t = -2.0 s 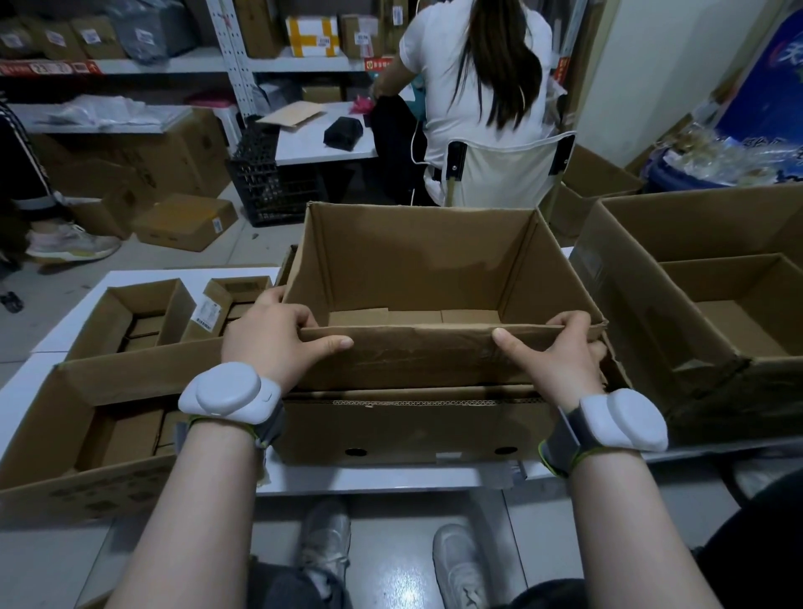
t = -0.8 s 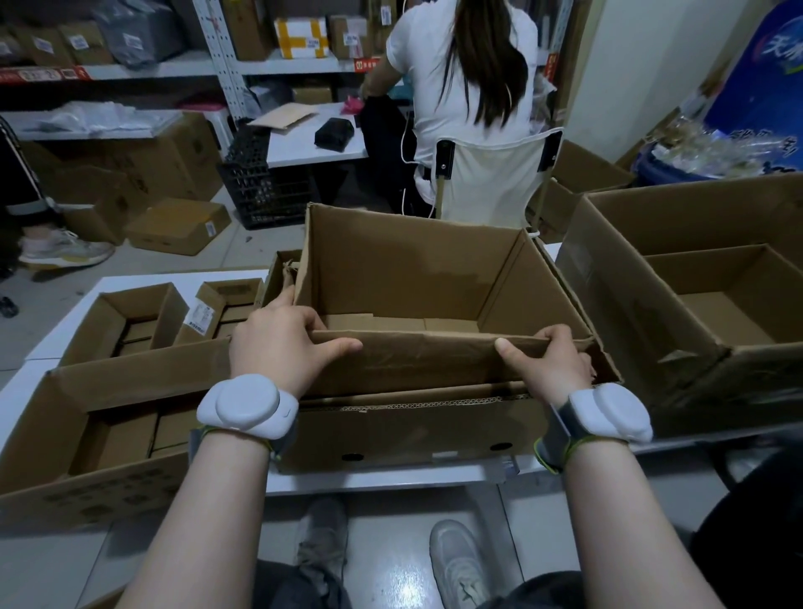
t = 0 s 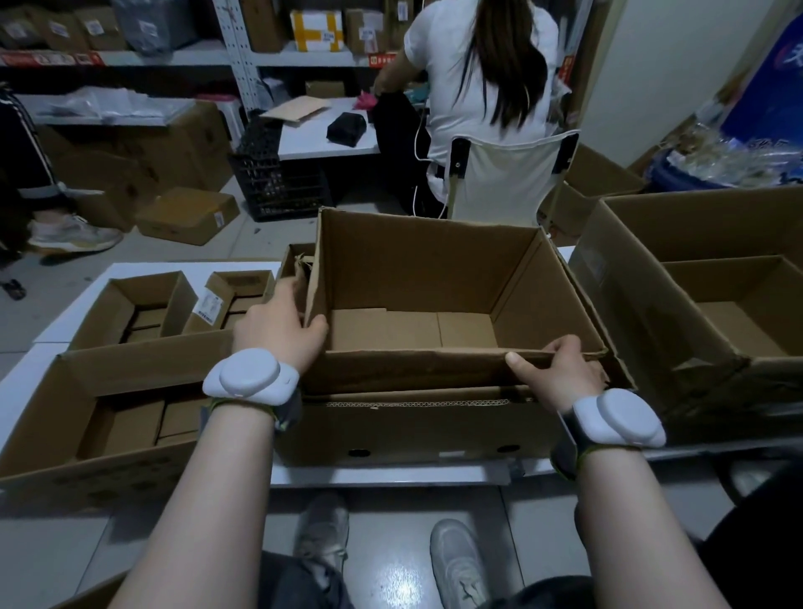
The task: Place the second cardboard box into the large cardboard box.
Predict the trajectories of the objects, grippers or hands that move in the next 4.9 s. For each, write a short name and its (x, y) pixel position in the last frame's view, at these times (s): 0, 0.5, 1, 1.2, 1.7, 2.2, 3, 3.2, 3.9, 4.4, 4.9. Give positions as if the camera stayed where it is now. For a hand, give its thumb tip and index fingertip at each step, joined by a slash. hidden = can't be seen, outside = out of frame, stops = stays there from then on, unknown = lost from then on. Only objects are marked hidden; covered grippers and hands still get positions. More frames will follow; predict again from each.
plain open cardboard box: (442, 308) (445, 311) (426, 314) (423, 317) (395, 312) (383, 303) (376, 311) (374, 311) (370, 309) (396, 317) (430, 311)
left hand: (319, 309)/(299, 278) (325, 298)/(315, 305) (304, 305)/(316, 318) (300, 344)/(295, 336) (294, 314)/(295, 323) (322, 323)/(296, 318) (316, 332)/(301, 319) (313, 334)/(298, 316) (313, 320)/(296, 315) (308, 335)/(296, 318) (311, 329)/(316, 320)
right hand: (512, 350)/(544, 346) (513, 357)/(540, 343) (450, 367)/(456, 349) (418, 362)/(429, 346) (368, 282)/(398, 256) (345, 227)/(349, 203) (336, 243)/(358, 235) (330, 246)/(356, 240) (340, 239)/(336, 233) (363, 344)/(367, 346) (372, 351)/(375, 360)

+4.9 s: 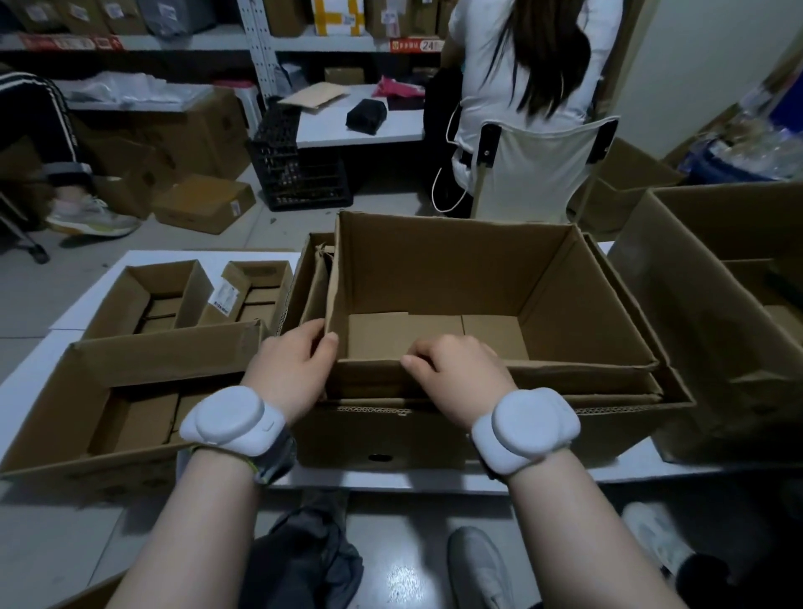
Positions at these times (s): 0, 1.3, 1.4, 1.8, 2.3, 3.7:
plain open cardboard box: (474, 310) (465, 318) (464, 319) (458, 319) (459, 314) (447, 291)
left hand: (335, 326)/(339, 316) (332, 334)/(330, 282) (330, 334)/(330, 281) (329, 335)/(329, 284) (388, 338)/(330, 282) (205, 438)/(209, 390)
right hand: (401, 352)/(403, 361) (424, 356)/(437, 366) (423, 355)/(435, 366) (422, 351)/(431, 365) (499, 339)/(523, 322) (322, 385)/(327, 347)

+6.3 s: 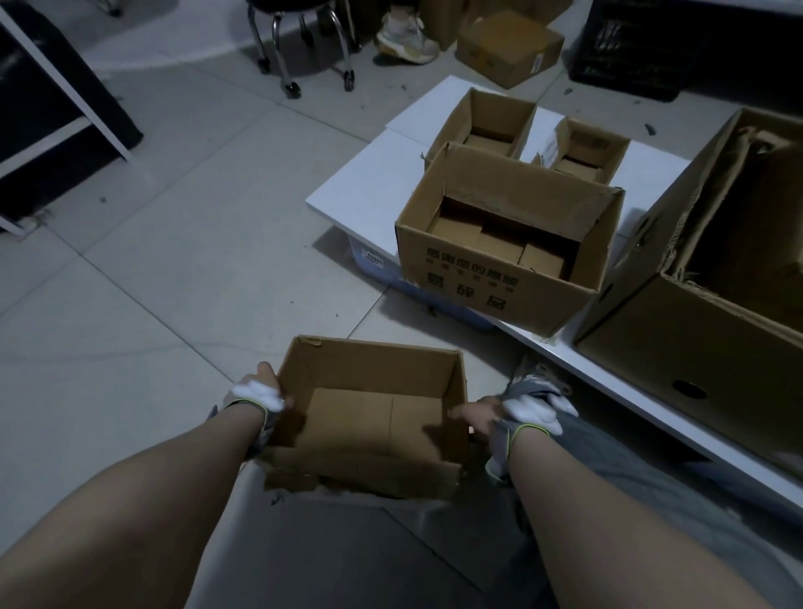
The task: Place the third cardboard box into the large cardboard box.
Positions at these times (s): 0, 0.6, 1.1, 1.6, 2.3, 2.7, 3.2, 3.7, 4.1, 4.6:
cardboard box with torn taped side: (368, 421) (344, 386) (329, 315) (467, 170) hidden outside hidden hidden outside outside
left hand: (288, 391)/(261, 375) (230, 354)/(217, 348) unknown
right hand: (448, 413)/(462, 413) (458, 375)/(462, 362) (500, 317)/(509, 289) outside/(745, 180) unknown

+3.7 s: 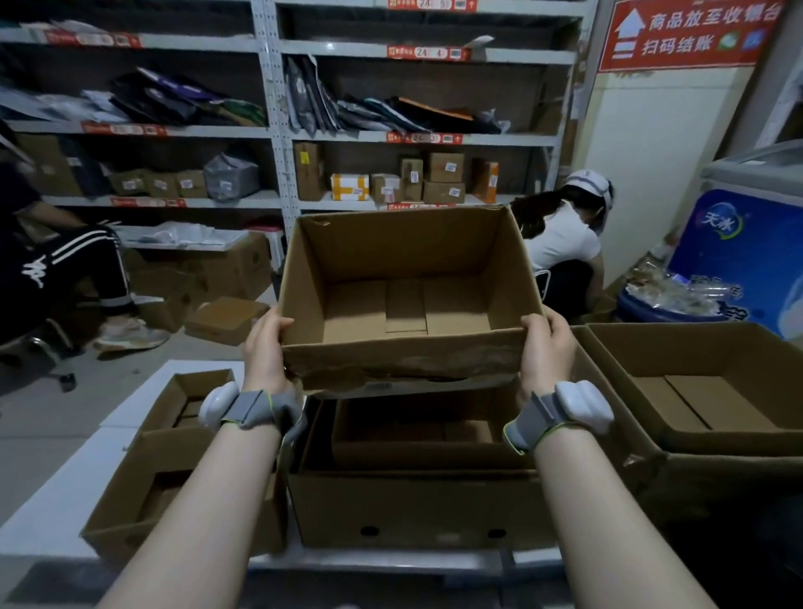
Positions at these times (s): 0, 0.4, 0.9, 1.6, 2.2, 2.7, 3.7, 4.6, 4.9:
cardboard box with torn taped side: (405, 301) (418, 312) (432, 334) (449, 360) (444, 361) (447, 361) (437, 370) (439, 378) (437, 380)
left hand: (292, 312)/(292, 305) (305, 360)/(304, 323) (338, 367)/(330, 341) (368, 378)/(362, 351) (358, 367)/(354, 351) (368, 359)/(359, 349) (386, 386)/(354, 351) (387, 416)/(352, 369) (387, 423)/(352, 377)
right hand: (527, 314)/(527, 299) (535, 366)/(539, 348) (536, 394)/(535, 374) (555, 400)/(554, 385) (544, 384)/(552, 384) (532, 384)/(556, 391) (521, 384)/(550, 394) (483, 410)/(551, 401) (484, 419)/(541, 386)

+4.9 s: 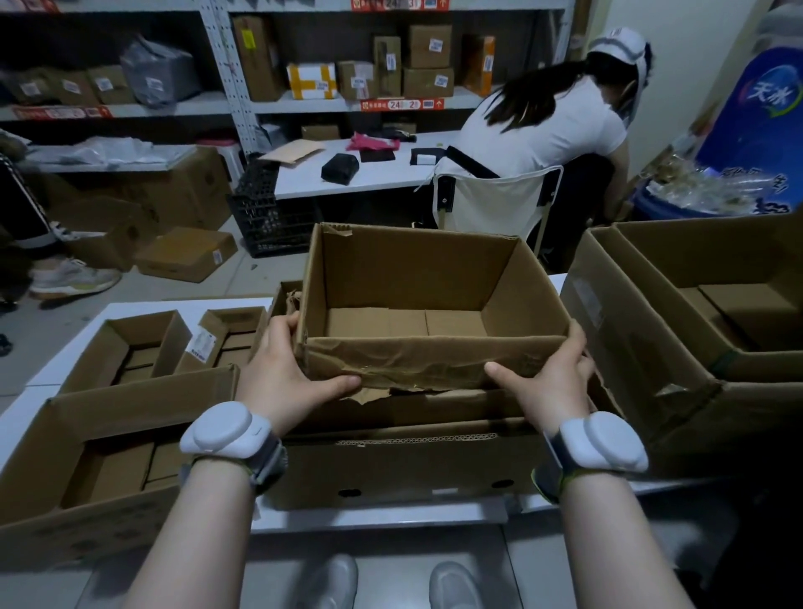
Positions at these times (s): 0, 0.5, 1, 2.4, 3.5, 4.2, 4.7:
cardboard box with torn taped side: (424, 314) (426, 319) (417, 321) (427, 324) (426, 330) stops
left hand: (357, 376)/(306, 316) (330, 334)/(308, 322) (309, 323)/(314, 333) (296, 363)/(298, 346) (293, 367)/(294, 351) (297, 371)/(301, 354) (297, 372)/(301, 355)
right hand: (491, 362)/(569, 314) (489, 367)/(530, 324) (480, 356)/(479, 336) (369, 252)/(381, 242) (371, 248)/(386, 243) (356, 266)/(383, 257) (364, 263)/(392, 262)

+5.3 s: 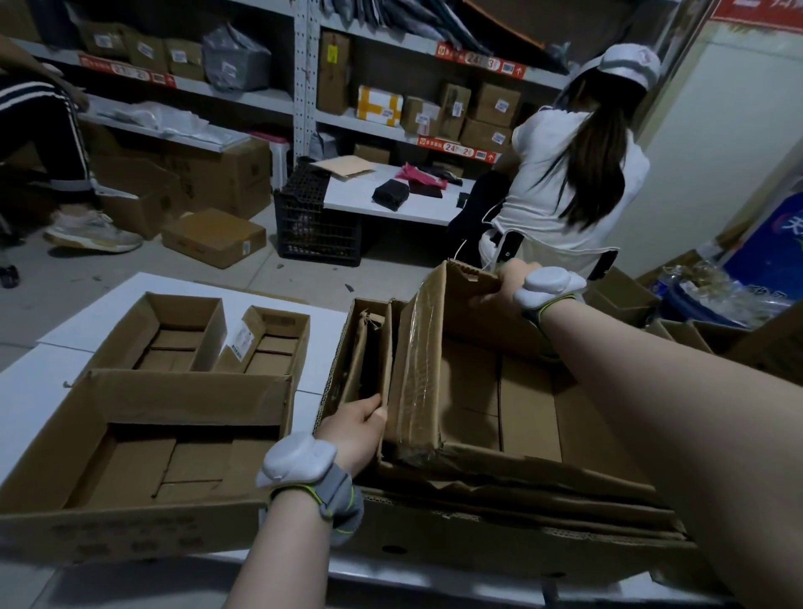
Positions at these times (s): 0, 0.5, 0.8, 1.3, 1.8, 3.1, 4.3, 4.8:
cardboard box with torn taped side: (521, 389) (514, 372) (524, 383) (517, 390) (515, 394) (508, 395) (533, 398) (539, 400)
left hand: (387, 400)/(384, 388) (378, 394)/(391, 389) (381, 400)/(389, 393) (384, 398)/(387, 389) (388, 395)/(386, 386) (406, 393)/(413, 366) (453, 358)/(430, 343) (441, 361)/(423, 352)
right hand: (468, 297)/(496, 297) (452, 276)/(490, 274) (459, 290)/(491, 284) (459, 303)/(494, 303) (462, 309)/(493, 303) (476, 319)/(491, 291) (532, 444)/(522, 436) (531, 442)/(521, 442)

